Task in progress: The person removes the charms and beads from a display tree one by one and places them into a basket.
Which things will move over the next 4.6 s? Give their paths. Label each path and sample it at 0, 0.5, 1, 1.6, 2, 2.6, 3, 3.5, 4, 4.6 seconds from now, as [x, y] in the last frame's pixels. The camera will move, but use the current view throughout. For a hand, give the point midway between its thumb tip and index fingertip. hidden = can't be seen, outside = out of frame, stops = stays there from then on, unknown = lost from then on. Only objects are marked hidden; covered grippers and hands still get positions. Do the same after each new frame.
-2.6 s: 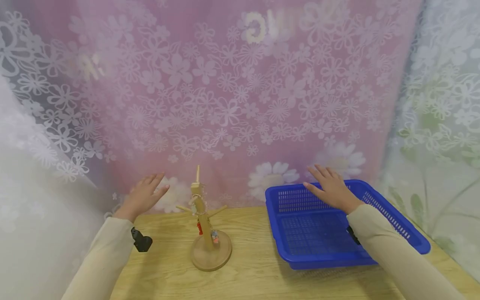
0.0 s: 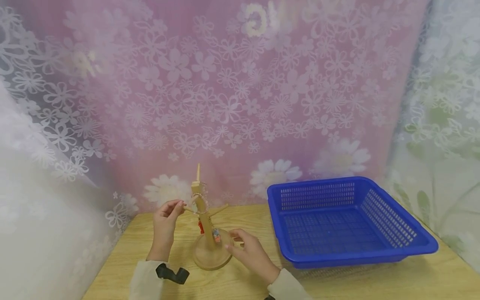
pastel pink and blue charm keychain: [217, 236] [217, 235] [216, 234] [217, 235] [220, 233] [225, 227] [226, 221] [229, 216] [235, 207] [251, 200]
right hand: [231, 238] [225, 236] [222, 235] [219, 238] [222, 237] [227, 230] [227, 226] [230, 221] [236, 212] [252, 203]

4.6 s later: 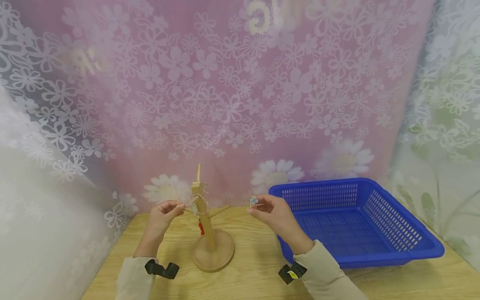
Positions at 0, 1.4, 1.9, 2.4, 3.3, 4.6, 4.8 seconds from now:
pastel pink and blue charm keychain: [253, 202] [308, 188] [311, 184] [313, 189] [313, 199] [319, 237] [319, 237]
right hand: [254, 204] [310, 192] [315, 187] [316, 192] [318, 202] [317, 212] [314, 207]

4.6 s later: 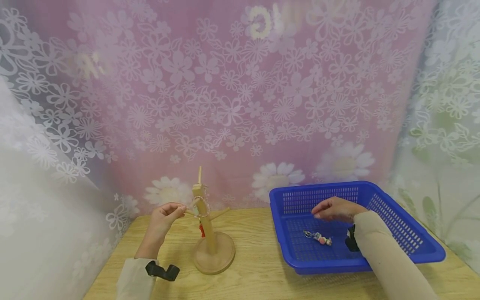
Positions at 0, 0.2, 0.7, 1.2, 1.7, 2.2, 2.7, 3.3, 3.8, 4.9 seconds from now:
right hand: [318, 214] [315, 210] [300, 201] [281, 202] [262, 205] [244, 212] [230, 215] [220, 216] [216, 216] [210, 210]

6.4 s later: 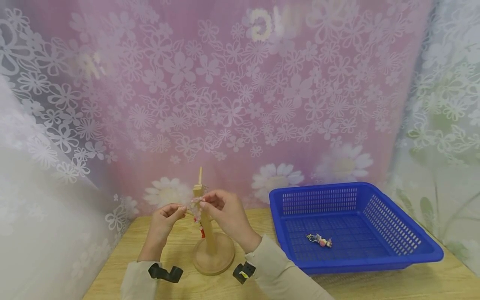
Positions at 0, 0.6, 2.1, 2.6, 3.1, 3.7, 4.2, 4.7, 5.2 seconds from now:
wooden display tree: [209, 232] [209, 233] [209, 233] [209, 233] [209, 234] [212, 233] [217, 232] [224, 229] [225, 229]
pink beaded bracelet: [197, 208] [194, 210] [263, 198] [280, 198] [295, 194] [308, 194] [316, 195] [322, 196] [322, 202]
left hand: [192, 208] [192, 207] [192, 208] [192, 208] [192, 210] [194, 214] [201, 220] [213, 222] [204, 212]
right hand: [206, 202] [201, 203] [267, 191] [288, 189] [303, 184] [315, 183] [322, 184] [327, 186] [327, 192]

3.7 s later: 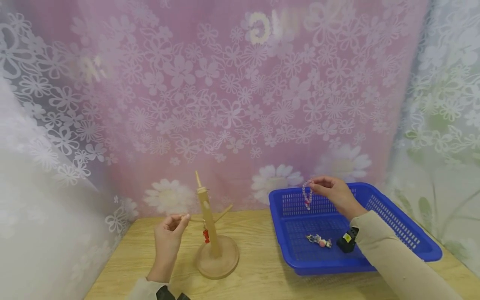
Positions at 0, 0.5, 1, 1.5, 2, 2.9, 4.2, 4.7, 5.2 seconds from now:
wooden display tree: [211, 234] [217, 233] [224, 230] [224, 230] [224, 230] [224, 230] [221, 229] [223, 223] [223, 220]
pink beaded bracelet: [307, 194] [315, 195] [321, 197] [321, 202] [319, 210] [316, 224] [308, 233] stops
left hand: [194, 215] [201, 221] [213, 223] [204, 213] [199, 191] [202, 175] [203, 178] stops
right hand: [314, 183] [321, 185] [327, 186] [327, 193] [324, 199] [316, 212] [305, 200] [282, 202] [267, 203]

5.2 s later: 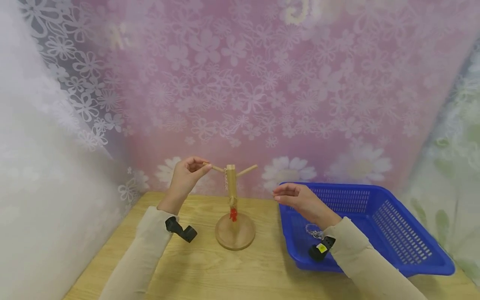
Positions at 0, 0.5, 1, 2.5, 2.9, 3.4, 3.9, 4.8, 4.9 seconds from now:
right hand: [279, 196] [265, 200] [250, 208] [243, 215] stops

